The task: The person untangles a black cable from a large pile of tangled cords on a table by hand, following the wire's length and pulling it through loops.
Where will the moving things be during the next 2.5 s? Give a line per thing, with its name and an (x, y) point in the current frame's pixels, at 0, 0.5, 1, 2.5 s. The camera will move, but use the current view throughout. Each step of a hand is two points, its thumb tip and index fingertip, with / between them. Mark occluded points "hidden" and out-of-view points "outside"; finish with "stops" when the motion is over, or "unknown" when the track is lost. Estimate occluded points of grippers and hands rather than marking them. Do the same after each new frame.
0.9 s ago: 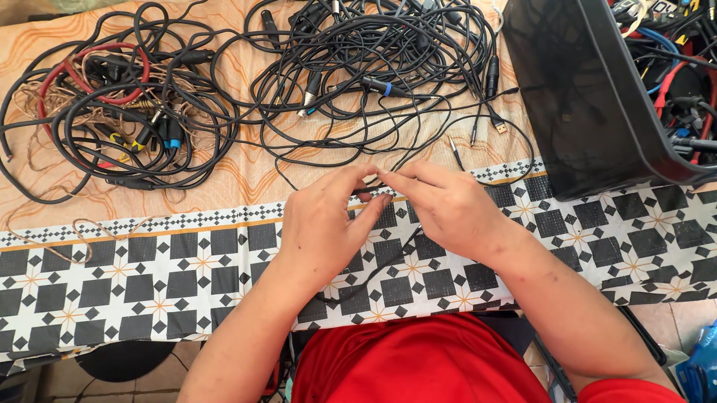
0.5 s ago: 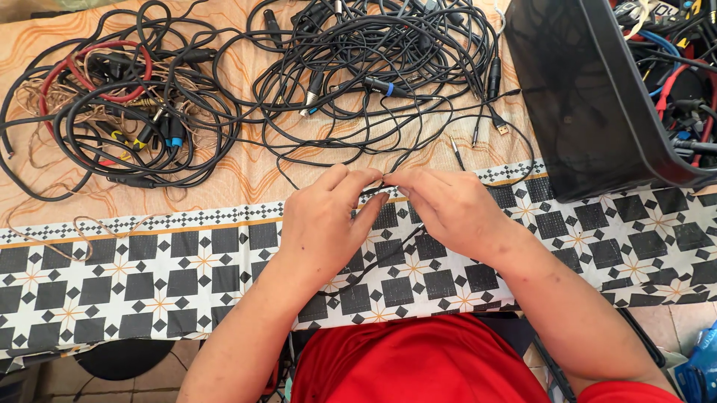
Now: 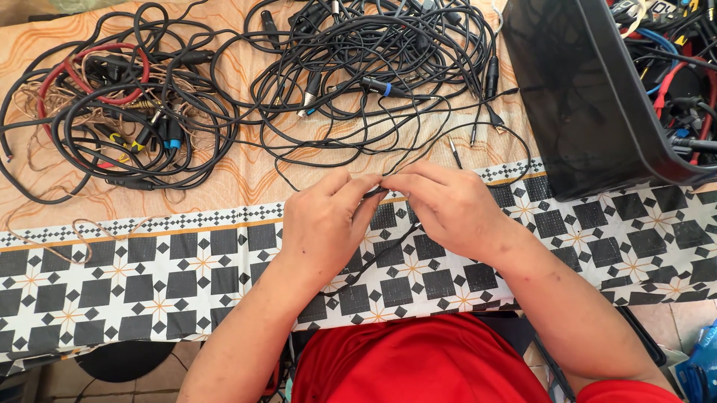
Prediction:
thin black audio cable: (380, 189) (390, 191) (406, 197) (410, 183)
left hand: (379, 194)/(377, 176) (385, 206)/(388, 191) (401, 223)/(380, 158) (400, 262)/(364, 147)
right hand: (407, 191)/(386, 178) (415, 184)/(405, 178) (409, 186)/(415, 191) (509, 147)/(494, 109)

